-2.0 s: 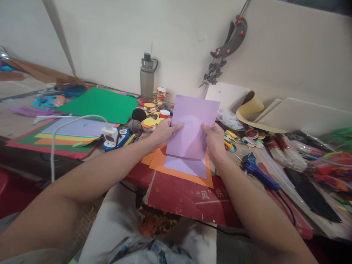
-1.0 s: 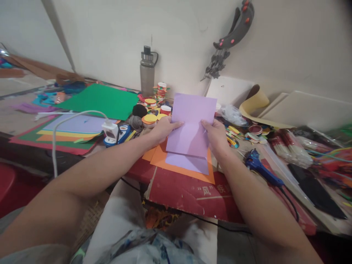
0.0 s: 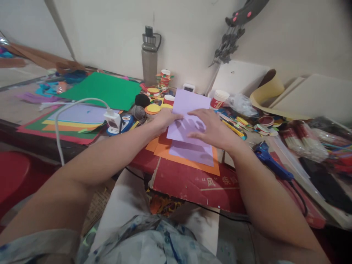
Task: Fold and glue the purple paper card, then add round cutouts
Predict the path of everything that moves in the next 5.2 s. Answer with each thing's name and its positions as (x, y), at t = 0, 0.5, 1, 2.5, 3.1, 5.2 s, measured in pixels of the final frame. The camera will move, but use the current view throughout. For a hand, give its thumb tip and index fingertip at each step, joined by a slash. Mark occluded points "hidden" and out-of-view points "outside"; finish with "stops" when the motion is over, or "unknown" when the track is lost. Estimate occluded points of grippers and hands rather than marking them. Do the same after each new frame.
folded purple paper card: (190, 116) (190, 118) (189, 125) (193, 134) (193, 134) (196, 133)
blue hot glue gun: (269, 159) (269, 159) (269, 159) (269, 159) (269, 159) (265, 146)
left hand: (185, 117)/(183, 117) (188, 123)/(182, 119) (187, 118)/(187, 115) (189, 135)/(187, 138) (190, 137)/(184, 136) (184, 131)/(186, 130)
right hand: (186, 133)/(187, 115) (201, 136)/(188, 135) (199, 140)/(192, 144) (201, 149)/(196, 149) (205, 131)/(202, 134) (249, 154)/(250, 152)

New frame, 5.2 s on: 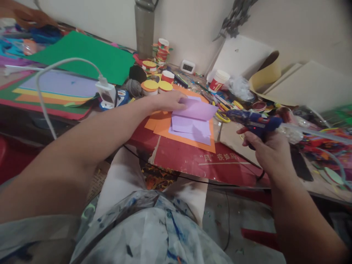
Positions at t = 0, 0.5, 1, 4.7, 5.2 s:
blue hot glue gun: (259, 125) (228, 119) (205, 115) (220, 119) (220, 126)

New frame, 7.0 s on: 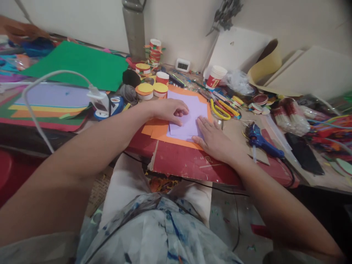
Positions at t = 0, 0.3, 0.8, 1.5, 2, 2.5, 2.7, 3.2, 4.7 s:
folded purple paper card: (188, 117) (187, 118) (188, 118) (187, 118) (188, 116) (188, 117) (188, 116) (188, 116) (197, 92)
left hand: (181, 126)/(189, 117) (180, 126)/(188, 117) (181, 127)/(188, 114) (181, 135)/(185, 106) (185, 112)/(185, 103) (186, 99)/(186, 108) (186, 100)/(186, 109) (187, 99)/(191, 110) (183, 91)/(182, 93)
right hand: (190, 136)/(194, 121) (194, 133)/(200, 117) (191, 132)/(196, 115) (182, 139)/(183, 122) (191, 135)/(187, 128) (191, 132)/(190, 129) (183, 135)/(181, 127) (188, 121)/(186, 126) (236, 81)/(218, 84)

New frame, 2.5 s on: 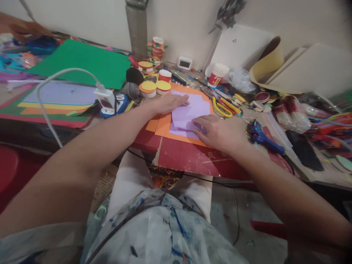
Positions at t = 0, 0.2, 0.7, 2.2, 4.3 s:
folded purple paper card: (191, 114) (191, 113) (191, 113) (201, 89) (191, 63)
left hand: (189, 96)/(189, 105) (190, 97)/(189, 106) (191, 96)/(194, 107) (186, 88)/(185, 90) (176, 65)/(175, 68)
right hand: (194, 129)/(193, 126) (186, 132)/(184, 124) (191, 118)/(189, 123) (240, 78)/(220, 81) (212, 102)/(211, 94)

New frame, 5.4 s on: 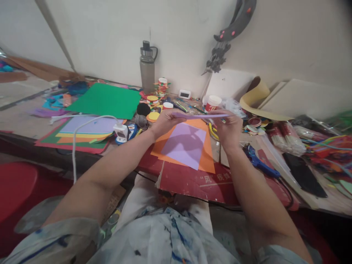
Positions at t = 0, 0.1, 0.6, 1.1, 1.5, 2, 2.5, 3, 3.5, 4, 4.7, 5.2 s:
folded purple paper card: (200, 116) (198, 124) (188, 143) (189, 144) (187, 144) (186, 144) (189, 141) (190, 138) stops
right hand: (213, 117)/(209, 114) (216, 123)/(209, 117) (183, 136)/(187, 124) (177, 129)/(185, 119) (170, 130)/(179, 121) (186, 118)/(189, 113) (196, 119)/(198, 129) (202, 125)/(205, 139) (204, 147)/(196, 145) (192, 153)/(189, 152) (189, 155)/(186, 149) (192, 148)/(191, 151)

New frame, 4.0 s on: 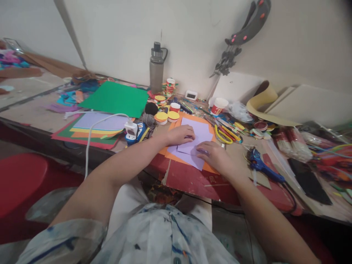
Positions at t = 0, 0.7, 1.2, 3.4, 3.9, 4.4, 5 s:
folded purple paper card: (194, 137) (195, 137) (196, 136) (198, 133) stops
blue hot glue gun: (262, 166) (262, 166) (262, 166) (280, 145) (250, 138) (223, 131) (213, 133)
left hand: (192, 141)/(194, 142) (191, 139)/(194, 140) (199, 134)/(195, 141) (193, 132)/(192, 132) (195, 129)/(192, 131) stops
right hand: (197, 154)/(194, 152) (194, 155)/(192, 150) (197, 149)/(196, 151) (270, 151)/(269, 147) unknown

